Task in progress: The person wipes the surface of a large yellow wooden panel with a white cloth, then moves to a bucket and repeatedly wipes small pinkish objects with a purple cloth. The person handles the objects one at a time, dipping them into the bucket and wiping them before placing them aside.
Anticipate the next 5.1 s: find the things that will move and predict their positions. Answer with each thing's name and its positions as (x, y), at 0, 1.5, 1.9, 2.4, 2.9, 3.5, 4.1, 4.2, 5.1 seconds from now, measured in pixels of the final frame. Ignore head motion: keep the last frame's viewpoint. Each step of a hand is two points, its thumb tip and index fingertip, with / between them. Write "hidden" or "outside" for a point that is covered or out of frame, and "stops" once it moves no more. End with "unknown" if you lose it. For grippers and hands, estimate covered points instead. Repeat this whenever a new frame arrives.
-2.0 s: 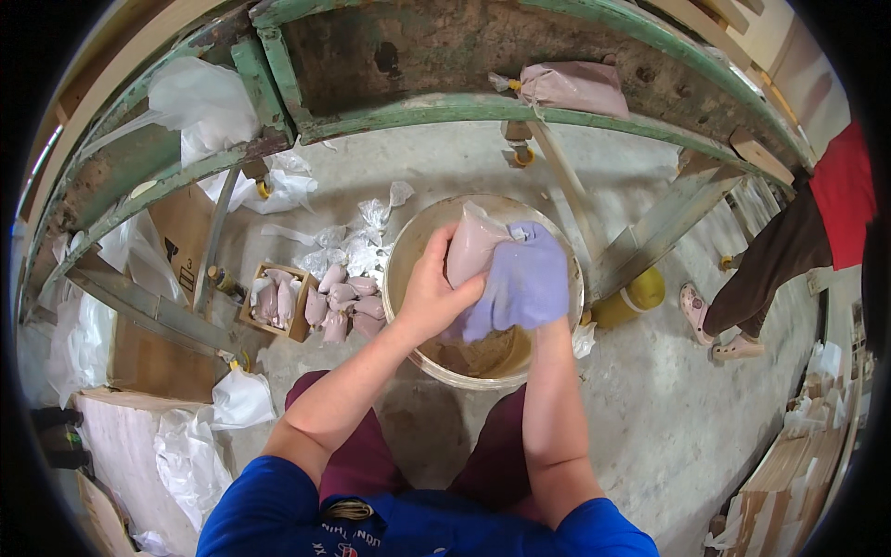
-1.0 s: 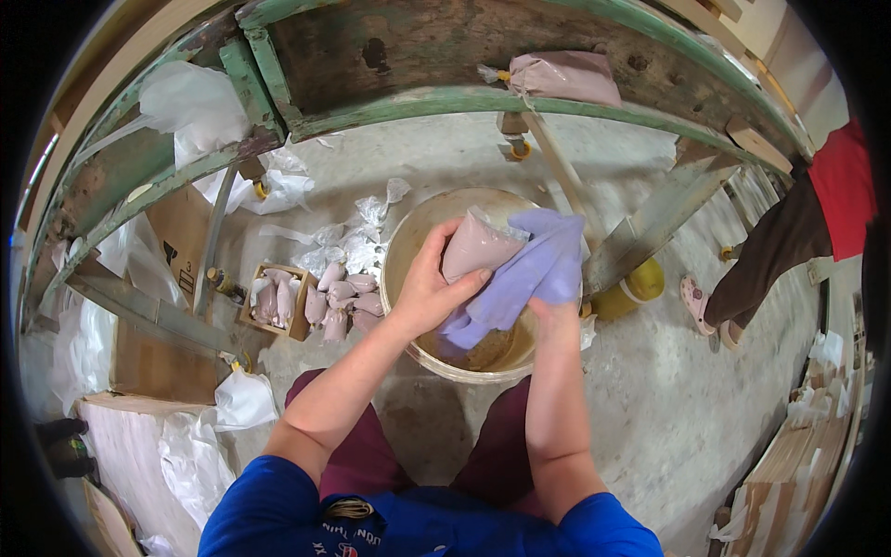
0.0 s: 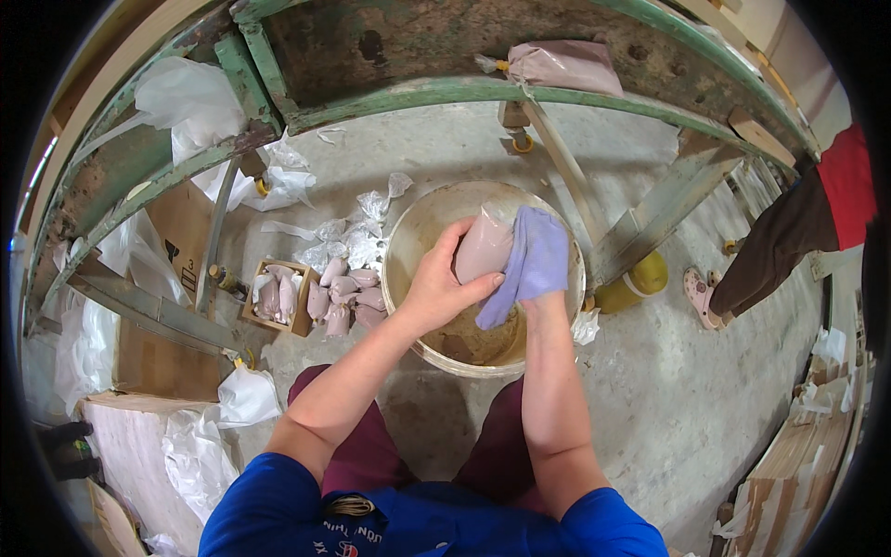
small plastic pouch of pink paste: (483, 246) (483, 254) (486, 257) (486, 264) (453, 224) (450, 227) (448, 226) (453, 232) (464, 233)
purple cloth: (533, 260) (540, 258) (544, 263) (534, 267) (584, 223) (557, 284) (496, 282) (499, 281) (521, 267)
left hand: (500, 282)/(476, 221) (491, 289)/(486, 239) (495, 290)/(488, 241) (492, 296)/(488, 244) (460, 246)/(446, 207) (458, 256)/(445, 210) (462, 261)/(448, 211) (465, 267)/(450, 209) (476, 263)/(445, 207)
right hand: (522, 214)/(521, 221) (515, 221)/(511, 210) (555, 212)/(545, 216) (523, 216)/(518, 228) (554, 223)/(563, 191) (540, 259)/(539, 250) (471, 239)/(480, 217) (486, 231)/(489, 220) (515, 215)/(504, 210)

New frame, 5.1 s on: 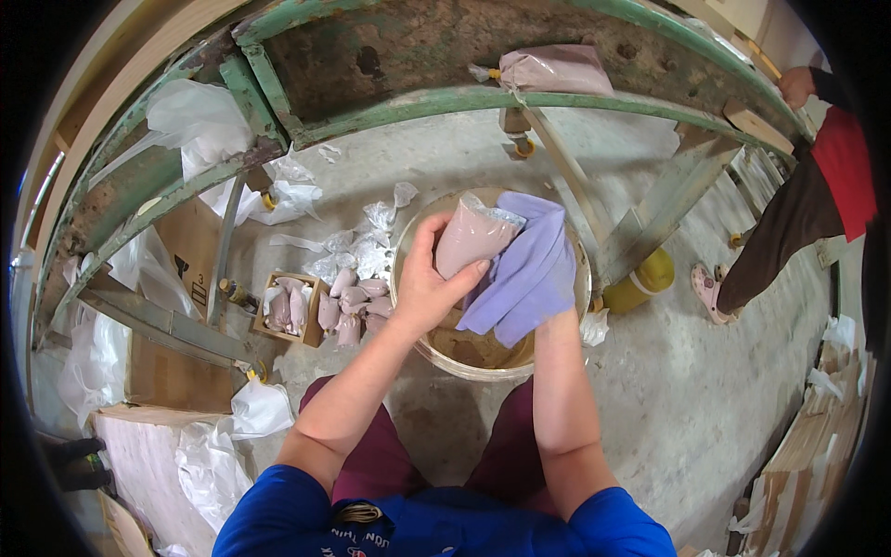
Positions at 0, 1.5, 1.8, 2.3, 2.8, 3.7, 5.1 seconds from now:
small plastic pouch of pink paste: (472, 238) (468, 275) (460, 281) (455, 277) (444, 255) (478, 264) (429, 215)
purple cloth: (529, 270) (515, 277) (509, 281) (506, 282) (508, 283) (526, 279) (476, 281)
left hand: (485, 267)/(453, 214) (475, 247)/(470, 246) (471, 240)/(469, 241) (458, 231)/(458, 233) (436, 216)/(435, 219) (448, 225)/(447, 224) (435, 215)/(431, 205)
right hand: (521, 219)/(511, 215) (478, 265)/(474, 237) (473, 266)/(473, 241) (472, 272)/(471, 253) (470, 283)/(470, 267) (507, 232)/(508, 225) (439, 255)/(459, 219)

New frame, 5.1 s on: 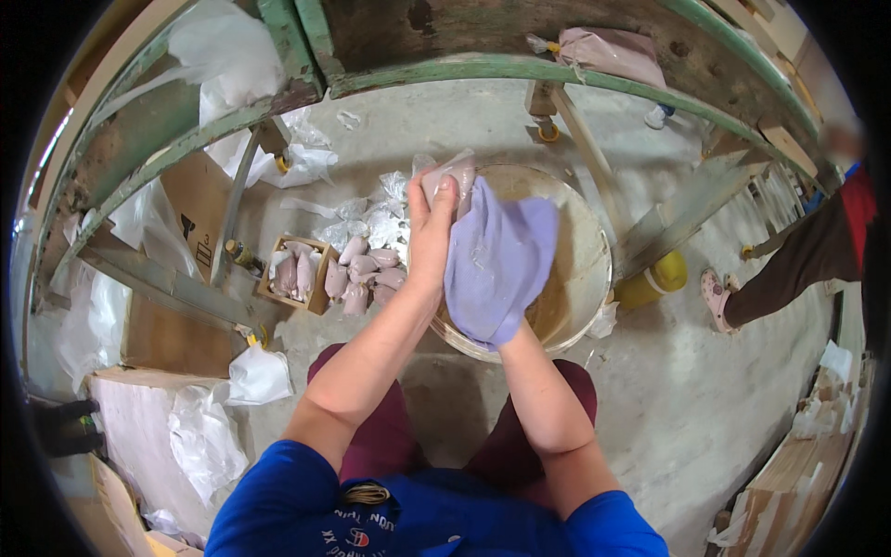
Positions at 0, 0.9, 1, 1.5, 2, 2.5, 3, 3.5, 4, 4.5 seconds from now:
small plastic pouch of pink paste: (451, 187) (464, 203) (461, 209) (448, 203) (474, 225) (500, 247) (505, 252) (506, 254) hidden hidden
purple cloth: (497, 259) (509, 267) (513, 265) (510, 270) (523, 261) (555, 258) (549, 269) (543, 268) stops
left hand: (458, 187)/(453, 177) (431, 187)/(468, 183) (424, 186)/(454, 177) (405, 178)/(446, 162) (485, 210)/(506, 211) (482, 205)/(490, 190) (490, 215)/(496, 200) (491, 213)/(502, 221) (493, 212)/(496, 210) (511, 216)/(503, 201)
right hand: (460, 229)/(485, 194) (471, 251)/(477, 224) (471, 255)/(477, 225) (467, 254)/(470, 210) (492, 229)/(517, 184) (514, 240)/(521, 202) (528, 230)/(528, 209) (513, 231)/(527, 216) (515, 245)/(515, 223) (502, 240)/(517, 234)

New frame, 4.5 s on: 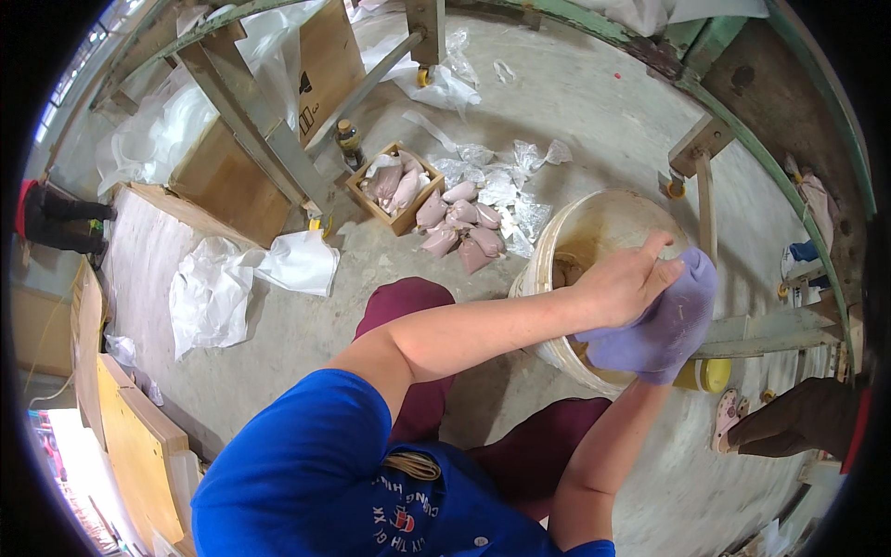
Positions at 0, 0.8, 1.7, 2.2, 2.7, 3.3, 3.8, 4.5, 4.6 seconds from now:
small plastic pouch of pink paste: hidden (639, 316) (645, 285) (636, 234) (643, 275) (642, 282) (649, 286) (628, 270) (629, 271)
purple cloth: (664, 320) (693, 342) (671, 309) (665, 296) (677, 323) (676, 322) (663, 324) (663, 313) (663, 314)
left hand: (678, 264)/(664, 243) (680, 297)/(667, 272) (661, 265)/(655, 269) (642, 202)/(642, 222) (655, 215)/(655, 207) (656, 243)/(657, 214) (670, 259)/(671, 221) (655, 265)/(659, 216) (657, 269)/(661, 218)
right hand: (650, 276)/(662, 278) (711, 295)/(734, 285) (661, 267)/(686, 253) (660, 259)/(675, 248) (661, 286)/(679, 264) (661, 277)/(677, 267) (706, 287)/(694, 268) (639, 288)/(650, 263) (641, 285)/(653, 263)

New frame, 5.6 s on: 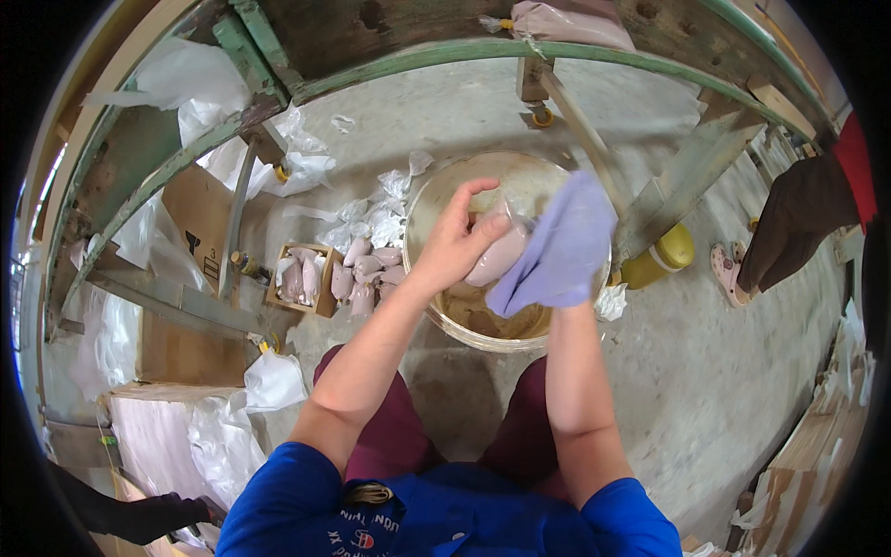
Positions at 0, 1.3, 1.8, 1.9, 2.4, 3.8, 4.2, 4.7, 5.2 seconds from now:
small plastic pouch of pink paste: (498, 249) (513, 278) (527, 302) (537, 292) (475, 195) (517, 228) (480, 198) (456, 200) (457, 198)
purple cloth: (564, 246) (554, 235) (568, 226) (579, 226) (557, 237) (563, 249) (576, 223) (520, 246) (527, 244)
left hand: (503, 213)/(495, 188) (496, 213)/(513, 213) (540, 249)/(547, 244) (532, 236)/(552, 252) (454, 176)/(475, 167) (554, 253)/(521, 194) (455, 178)/(458, 164) (467, 186)/(458, 184) (446, 184)/(459, 174)
right hand: (552, 213)/(555, 198) (499, 220)/(514, 192) (561, 189)/(570, 167) (568, 195)/(576, 176) (509, 220)/(511, 201) (545, 226)/(551, 196) (542, 207)/(550, 199) (487, 213)/(487, 207) (486, 222)/(495, 195)

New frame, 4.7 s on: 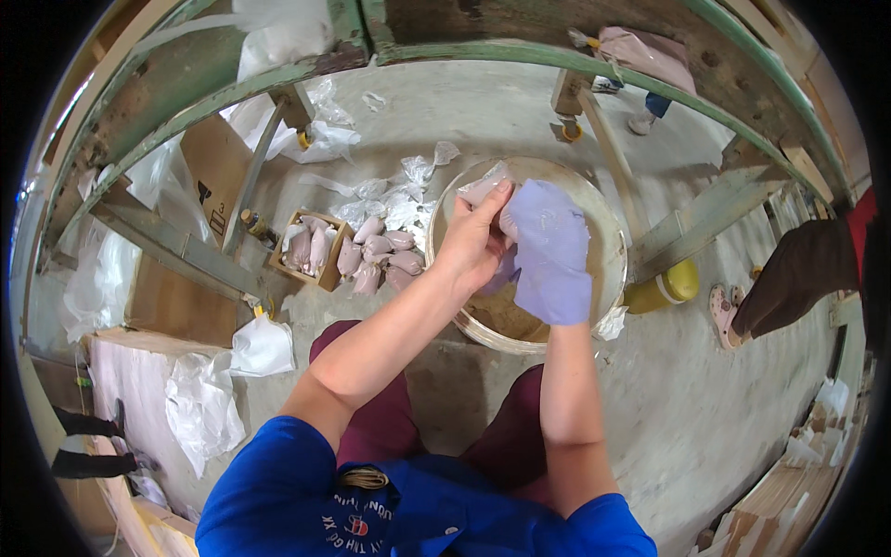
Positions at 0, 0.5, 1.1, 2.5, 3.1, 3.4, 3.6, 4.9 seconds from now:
small plastic pouch of pink paste: (491, 195) (493, 193) (482, 181) (350, 281) hidden hidden hidden hidden
purple cloth: (547, 251) (554, 250) (539, 250) (577, 252) (623, 273) (617, 268) stops
left hand: (506, 183)/(495, 180) (486, 178)/(497, 170) (484, 177)/(467, 153) (330, 265)/(339, 263) (498, 220)/(490, 208) (492, 302)/(497, 294) (484, 320)/(492, 322) (509, 266)/(507, 264)
right hand: (521, 213)/(521, 208) (519, 222)/(532, 198) (509, 218)/(515, 198) (542, 239)/(559, 231) (621, 232)/(624, 228) (596, 243)/(607, 228) (596, 244)/(605, 232) (589, 258)/(607, 237)

